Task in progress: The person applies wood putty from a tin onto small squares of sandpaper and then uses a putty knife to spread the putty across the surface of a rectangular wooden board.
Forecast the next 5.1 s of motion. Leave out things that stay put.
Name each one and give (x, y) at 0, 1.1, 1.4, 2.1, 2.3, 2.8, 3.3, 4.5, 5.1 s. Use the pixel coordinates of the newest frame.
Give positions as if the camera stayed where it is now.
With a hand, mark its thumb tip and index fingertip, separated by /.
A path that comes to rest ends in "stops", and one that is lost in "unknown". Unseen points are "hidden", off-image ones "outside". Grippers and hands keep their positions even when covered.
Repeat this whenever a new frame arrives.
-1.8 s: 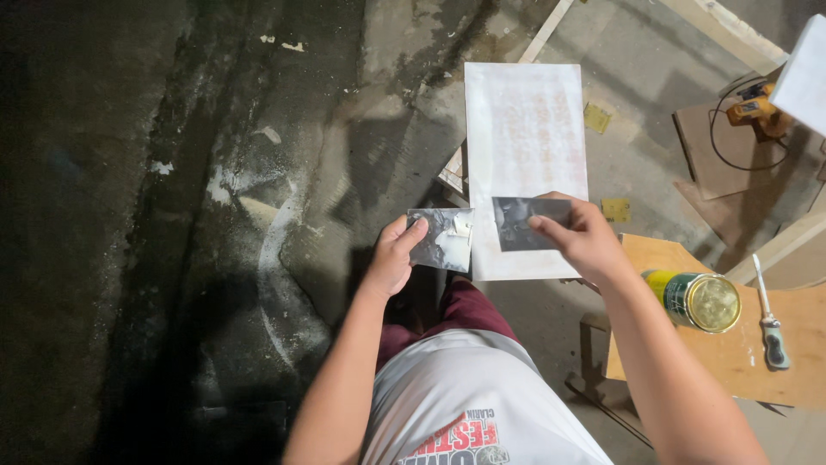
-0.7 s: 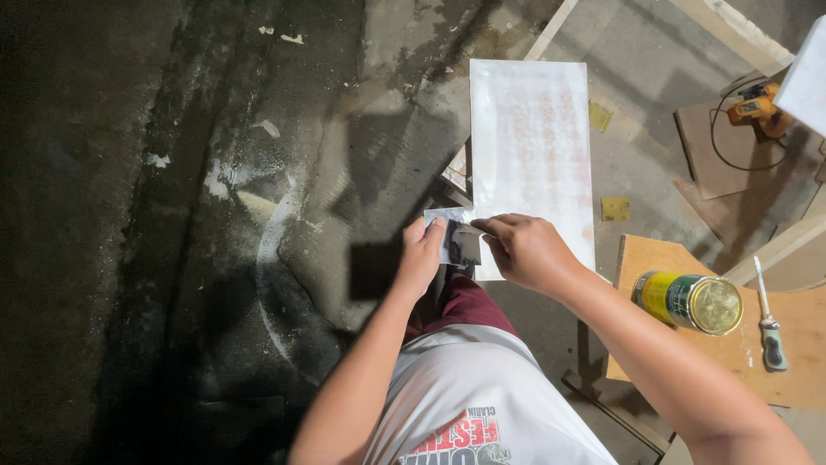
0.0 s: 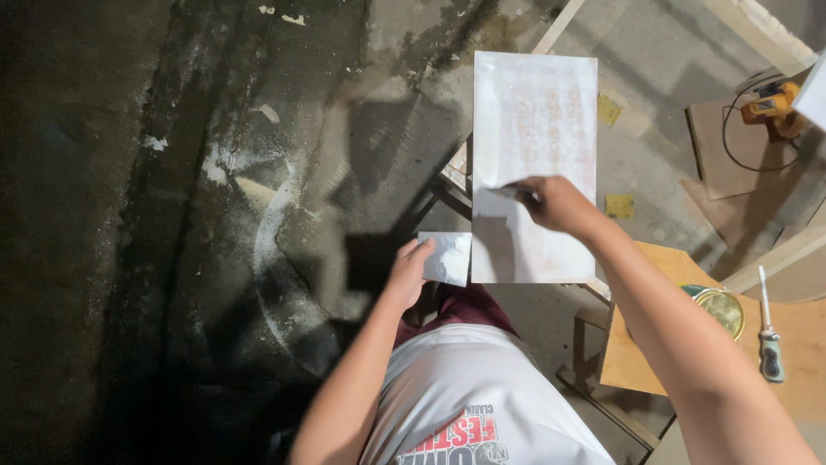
silver metal scraper with white putty: (444, 257) (477, 284) (480, 283) (470, 294) (469, 300) (462, 298) (459, 290) (449, 270) (450, 275)
dark metal scraper blade: (512, 192) (489, 170) (484, 173) (487, 196) (485, 209) (493, 240) (491, 264) (496, 293) (545, 333)
left hand: (431, 240)/(425, 241) (475, 263)/(461, 264) (474, 263)/(476, 264) (456, 274)/(466, 269) (456, 277)/(465, 271) (452, 279)/(463, 271) (451, 271)/(466, 266) (442, 252)/(456, 245) (441, 258)/(455, 256)
right hand: (518, 198)/(513, 196) (502, 175)/(481, 162) (503, 186)/(478, 165) (504, 210)/(480, 187) (502, 228)/(479, 200) (499, 264)/(479, 232) (497, 280)/(479, 258) (501, 308)/(484, 290) (548, 351)/(538, 321)

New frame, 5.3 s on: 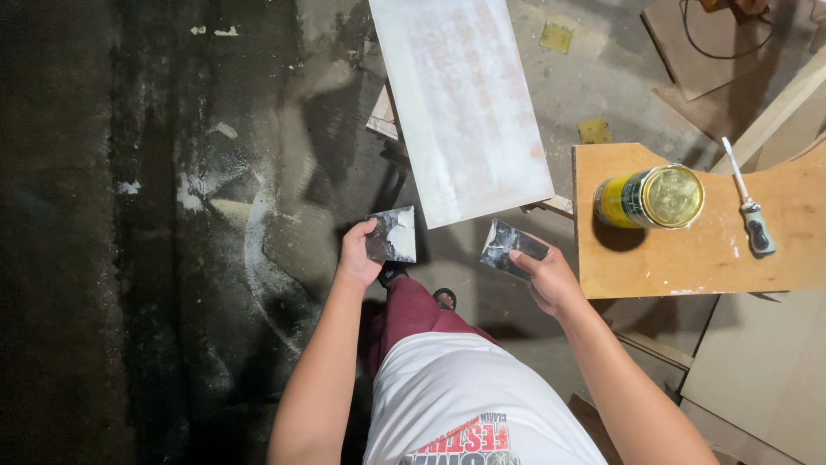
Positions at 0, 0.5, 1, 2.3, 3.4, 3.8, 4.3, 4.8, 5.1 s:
silver metal scraper with white putty: (391, 235) (409, 228) (433, 225) (426, 251) (443, 244) (445, 240) (433, 247) stops
dark metal scraper blade: (512, 249) (492, 212) (469, 212) outside (423, 9) (424, 26) (441, 79) (452, 133) (462, 165)
left hand: (379, 222)/(386, 218) (396, 214)/(400, 213) (422, 208)/(426, 222) (413, 233)/(416, 228) (431, 230)/(438, 231) (433, 223)/(436, 225) (415, 230)/(425, 228) stops
right hand: (505, 257)/(507, 236) (493, 220)/(481, 201) (495, 225)/(458, 206) outside (449, 18)/(413, 8) (441, 29)/(434, 26) (455, 81)/(440, 78) (468, 136)/(450, 131) (479, 170)/(456, 161)

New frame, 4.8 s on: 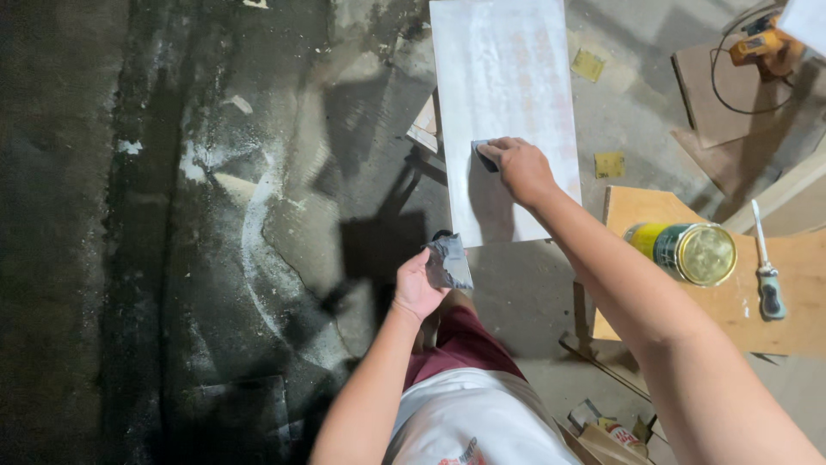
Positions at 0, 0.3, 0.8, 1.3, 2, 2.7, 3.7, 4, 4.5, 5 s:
dark metal scraper blade: (485, 154) (491, 188) (496, 232) (498, 257) (565, 269) (559, 64) (473, 35) (485, 98) (500, 216) (508, 251)
right hand: (501, 160)/(483, 152) (507, 196)/(485, 183) (508, 248)/(485, 228) (507, 270)/(486, 250) (565, 268)/(578, 255) (558, 80)/(559, 64) (495, 42)/(461, 38) (504, 107)/(479, 99) (514, 223)/(490, 212) (517, 256)/(496, 250)

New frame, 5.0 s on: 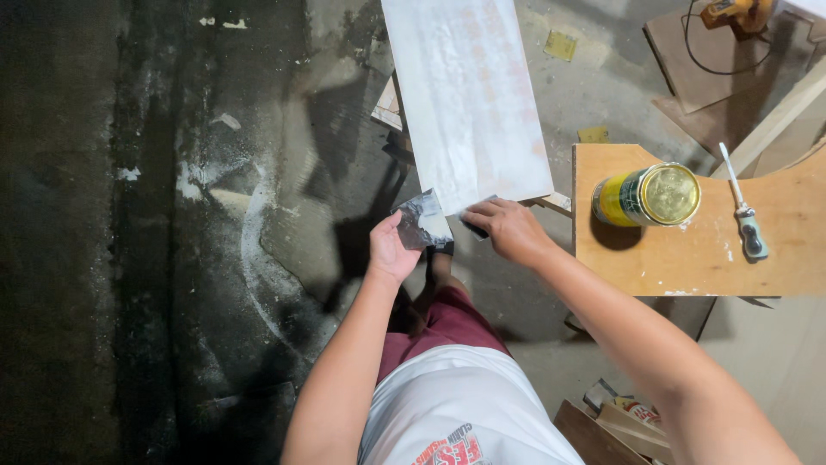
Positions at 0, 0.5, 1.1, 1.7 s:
silver metal scraper with white putty: (423, 221) (424, 225) (423, 222) (428, 259)
dark metal scraper blade: (478, 217) (489, 144) (490, 253) (524, 248)
left hand: (402, 208)/(417, 205) (404, 212)/(417, 209) (403, 208)/(416, 204) (413, 249)/(416, 251)
right hand: (486, 221)/(466, 218) (501, 147)/(470, 136) (510, 254)/(488, 254) (527, 251)/(533, 240)

